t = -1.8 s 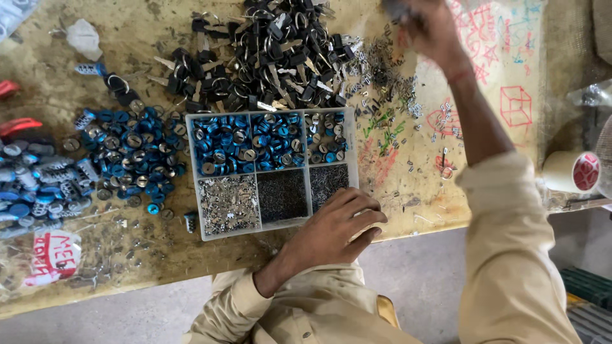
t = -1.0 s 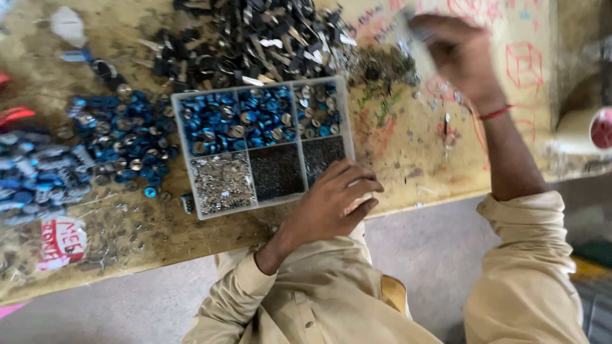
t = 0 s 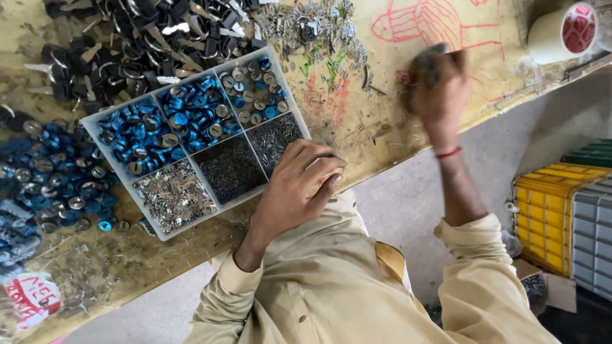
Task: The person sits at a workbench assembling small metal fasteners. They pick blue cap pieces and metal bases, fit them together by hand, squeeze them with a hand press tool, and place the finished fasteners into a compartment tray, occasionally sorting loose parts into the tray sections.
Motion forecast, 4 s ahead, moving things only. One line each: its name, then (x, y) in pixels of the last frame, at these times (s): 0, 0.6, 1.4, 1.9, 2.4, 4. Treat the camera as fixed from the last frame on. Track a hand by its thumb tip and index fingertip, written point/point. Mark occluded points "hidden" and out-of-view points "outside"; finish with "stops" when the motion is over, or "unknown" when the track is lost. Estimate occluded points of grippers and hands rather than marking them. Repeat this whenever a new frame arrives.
grey cloth rag: (427, 65) (379, 97) (378, 54) (378, 54) (378, 54) hidden
left hand: (338, 176)/(341, 166) (321, 177)/(337, 163) (321, 175)/(334, 163) (321, 174)/(334, 164) (322, 174)/(331, 163) outside
right hand: (425, 68)/(428, 58) (375, 101)/(385, 87) unknown

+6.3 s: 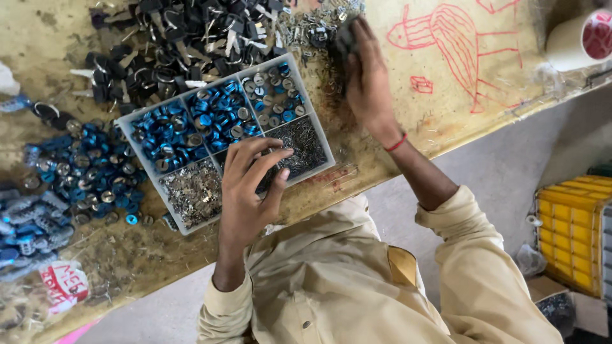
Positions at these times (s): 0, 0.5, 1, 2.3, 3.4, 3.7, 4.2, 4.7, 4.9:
grey cloth rag: (346, 38) (365, 7) (333, 5) (401, 96) (449, 81) (415, 89) (389, 117) (428, 95) (378, 107)
left hand: (284, 171)/(288, 151) (286, 171)/(289, 151) (285, 172)/(289, 153) (281, 172)/(287, 156) (303, 155)/(296, 120) (295, 163)/(298, 136) (284, 164)/(282, 140) (286, 169)/(284, 145) (286, 170)/(284, 144)
right hand: (357, 55)/(361, 24) (372, 12)/(373, 5) (353, 1)/outside (410, 95)/(409, 67) (499, 51)/(505, 28) (427, 87)/(434, 65) (437, 89)/(417, 51) (455, 65)/(464, 40) (420, 100)/(417, 89)

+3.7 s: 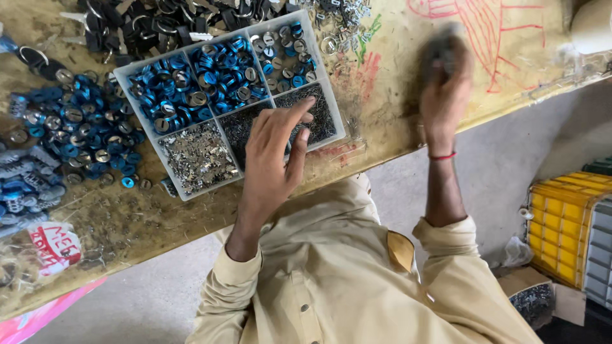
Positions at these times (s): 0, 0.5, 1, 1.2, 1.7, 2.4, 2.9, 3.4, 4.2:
grey cloth rag: (442, 52) (441, 54) (479, 34) (432, 45) stops
black-headed keys on a ring: hidden hidden hidden hidden hidden outside (371, 31) (328, 92) outside
left hand: (306, 129)/(311, 98) (293, 130)/(295, 101) (295, 135)/(297, 106) (295, 136)/(296, 106) (299, 138)/(303, 120) (298, 143)/(302, 127) (319, 133)/(299, 89) (298, 121)/(285, 89) (288, 115)/(283, 91)
right hand: (446, 60)/(455, 36) (464, 55)/(445, 12) (484, 32)/(497, 3) (439, 72)/(437, 59) (348, 19)/(341, 11) outside (388, 2)/(384, 24) (321, 114)/(318, 69) outside

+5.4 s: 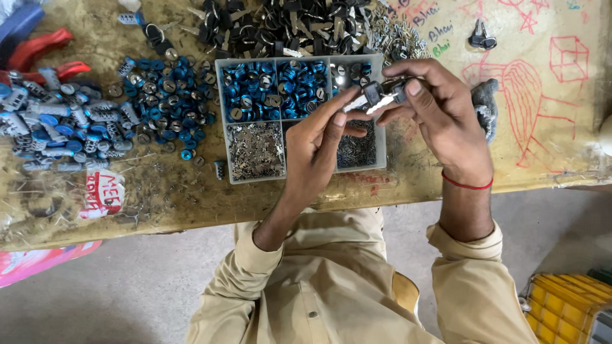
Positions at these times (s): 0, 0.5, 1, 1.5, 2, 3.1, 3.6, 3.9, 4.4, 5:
black-headed keys on a ring: (381, 94) (388, 95) (464, 52) stops
black-headed keys on a ring: hidden hidden hidden hidden outside (347, 129) (312, 131) (350, 124) (394, 112) (385, 125)
left hand: (343, 114)/(353, 88) (344, 114)/(356, 84) (333, 117)/(338, 91) (341, 133)/(348, 109) (340, 132)/(347, 117) (326, 143)/(313, 105) (301, 146)/(289, 110) (331, 138)/(316, 79) (349, 139)/(343, 92) (349, 131)/(356, 120)
right hand: (408, 84)/(392, 70) (404, 100)/(403, 76) (491, 45)/(484, 28) outside outside (350, 146)/(347, 113) (321, 150)/(320, 108) (354, 141)/(357, 94) (400, 120)/(403, 86) (392, 125)/(382, 108)

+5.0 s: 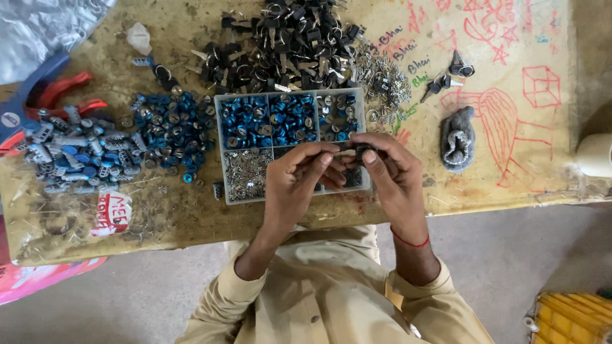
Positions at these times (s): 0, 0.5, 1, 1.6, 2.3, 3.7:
black-headed keys on a ring: (361, 153) (537, 71) (471, 45) stops
black-headed keys on a ring: hidden hidden hidden (360, 17) (330, 129) (541, 53)
left hand: (329, 158)/(336, 148) (306, 150)/(315, 140) (320, 161)/(328, 156) (315, 155)/(316, 133) (319, 139)/(317, 121) (317, 144)/(326, 129)
right hand: (365, 154)/(357, 139) (512, 75)/(522, 55) (346, 6)/outside (358, 11)/outside (340, 138)/(332, 122) (502, 75)/(517, 59)

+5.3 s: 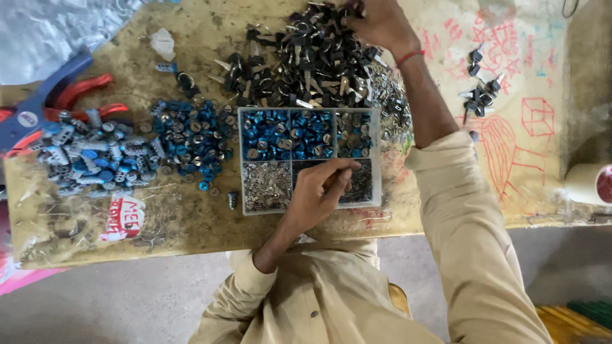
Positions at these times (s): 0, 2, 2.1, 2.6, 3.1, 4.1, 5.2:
black-headed keys on a ring: (352, 10) (502, 122) stops
black-headed keys on a ring: hidden outside (398, 1) (433, 99) hidden hidden hidden
black-headed keys on a ring: hidden hidden hidden hidden hidden (433, 53) (480, 89)
left hand: (348, 174)/(355, 166) (336, 163)/(346, 155) (338, 163)/(349, 157) (338, 164)/(349, 158) (343, 168)/(352, 161) (344, 169)/(352, 162) (350, 173)/(356, 166)
right hand: (344, 18)/outside outside outside (439, 101)/(439, 83) (445, 87)/(444, 83) (453, 55)/(441, 38) (416, 60)/(415, 51)

